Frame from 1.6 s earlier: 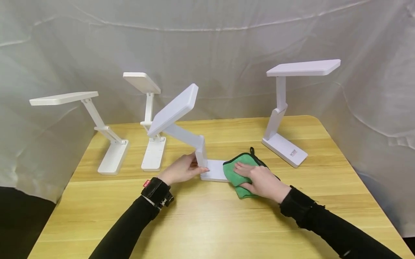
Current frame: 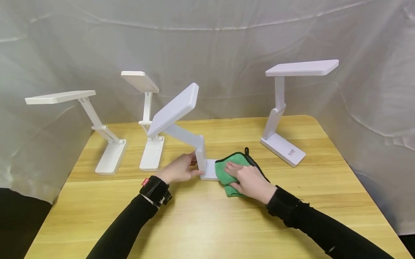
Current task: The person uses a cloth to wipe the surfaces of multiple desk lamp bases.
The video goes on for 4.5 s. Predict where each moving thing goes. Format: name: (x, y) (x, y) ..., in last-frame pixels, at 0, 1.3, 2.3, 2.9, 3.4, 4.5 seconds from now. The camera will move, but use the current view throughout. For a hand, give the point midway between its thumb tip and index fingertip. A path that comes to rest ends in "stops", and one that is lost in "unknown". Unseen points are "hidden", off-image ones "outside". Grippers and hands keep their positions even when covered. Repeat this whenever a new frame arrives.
green cloth with black trim: (235, 173) (229, 171) (239, 172) (228, 169) (238, 170) (248, 168)
right hand: (226, 176) (221, 175) (230, 175) (217, 174) (227, 171) (239, 172)

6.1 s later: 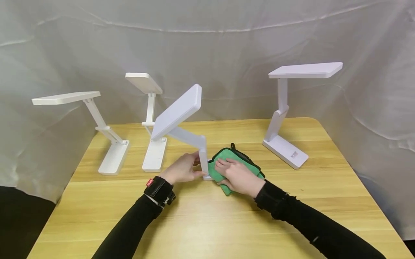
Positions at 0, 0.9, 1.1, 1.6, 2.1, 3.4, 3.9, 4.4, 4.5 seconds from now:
green cloth with black trim: (231, 169) (236, 175) (245, 172) (237, 176) (230, 172) (232, 170) (245, 171) (245, 176) (248, 173)
right hand: (219, 175) (228, 176) (236, 172) (229, 178) (224, 173) (226, 171) (236, 171) (238, 177) (240, 172)

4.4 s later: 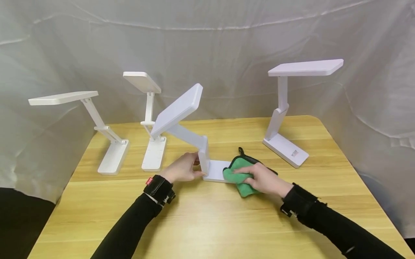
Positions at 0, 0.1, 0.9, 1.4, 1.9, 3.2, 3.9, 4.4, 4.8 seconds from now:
green cloth with black trim: (244, 175) (248, 172) (249, 172) (234, 194) (234, 185) (226, 183) (230, 184) (224, 175) (238, 195)
left hand: (207, 168) (207, 168) (208, 168) (204, 158) (200, 162) stops
right hand: (237, 176) (240, 172) (241, 172) (226, 195) (225, 172) (215, 168) (218, 171) (214, 163) (224, 179)

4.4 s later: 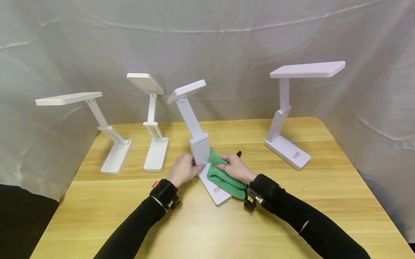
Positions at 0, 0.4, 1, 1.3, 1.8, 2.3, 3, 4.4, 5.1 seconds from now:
pale lavender folding desk lamp: (196, 132) (197, 132) (197, 132) (197, 132) (196, 132) (197, 133) (197, 132) (191, 133) (180, 135)
green cloth with black trim: (225, 176) (239, 196) (230, 182) (240, 193) (232, 185) (228, 178) (234, 186) (240, 182) (245, 170)
right hand: (216, 164) (225, 180) (220, 170) (225, 178) (221, 171) (217, 166) (222, 172) (229, 188) (238, 176)

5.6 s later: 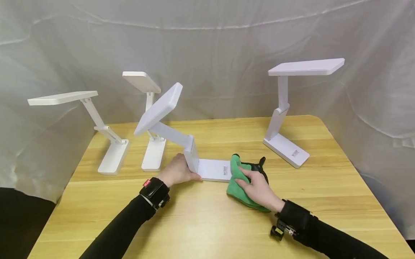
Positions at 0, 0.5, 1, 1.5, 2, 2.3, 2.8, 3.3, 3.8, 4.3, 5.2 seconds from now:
green cloth with black trim: (246, 185) (244, 185) (241, 173) (240, 173) (243, 186) (241, 171) (244, 175) (239, 169) (228, 170) (239, 170) (237, 171)
left hand: (201, 170) (200, 171) (200, 170) (200, 170) (200, 170) (200, 169) (201, 170) (200, 169) (200, 169) (197, 161) (197, 161)
right hand: (238, 172) (237, 169) (235, 160) (235, 159) (238, 168) (235, 157) (232, 173) (229, 169) (220, 170) (230, 170) (227, 172)

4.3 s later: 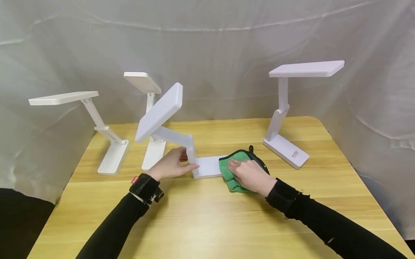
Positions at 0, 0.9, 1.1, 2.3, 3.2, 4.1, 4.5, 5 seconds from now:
green cloth with black trim: (240, 170) (238, 172) (236, 173) (214, 177) (221, 172) (244, 165) (247, 166) (245, 172)
right hand: (231, 171) (228, 172) (224, 172) (203, 175) (210, 172) (235, 167) (234, 168) (234, 162)

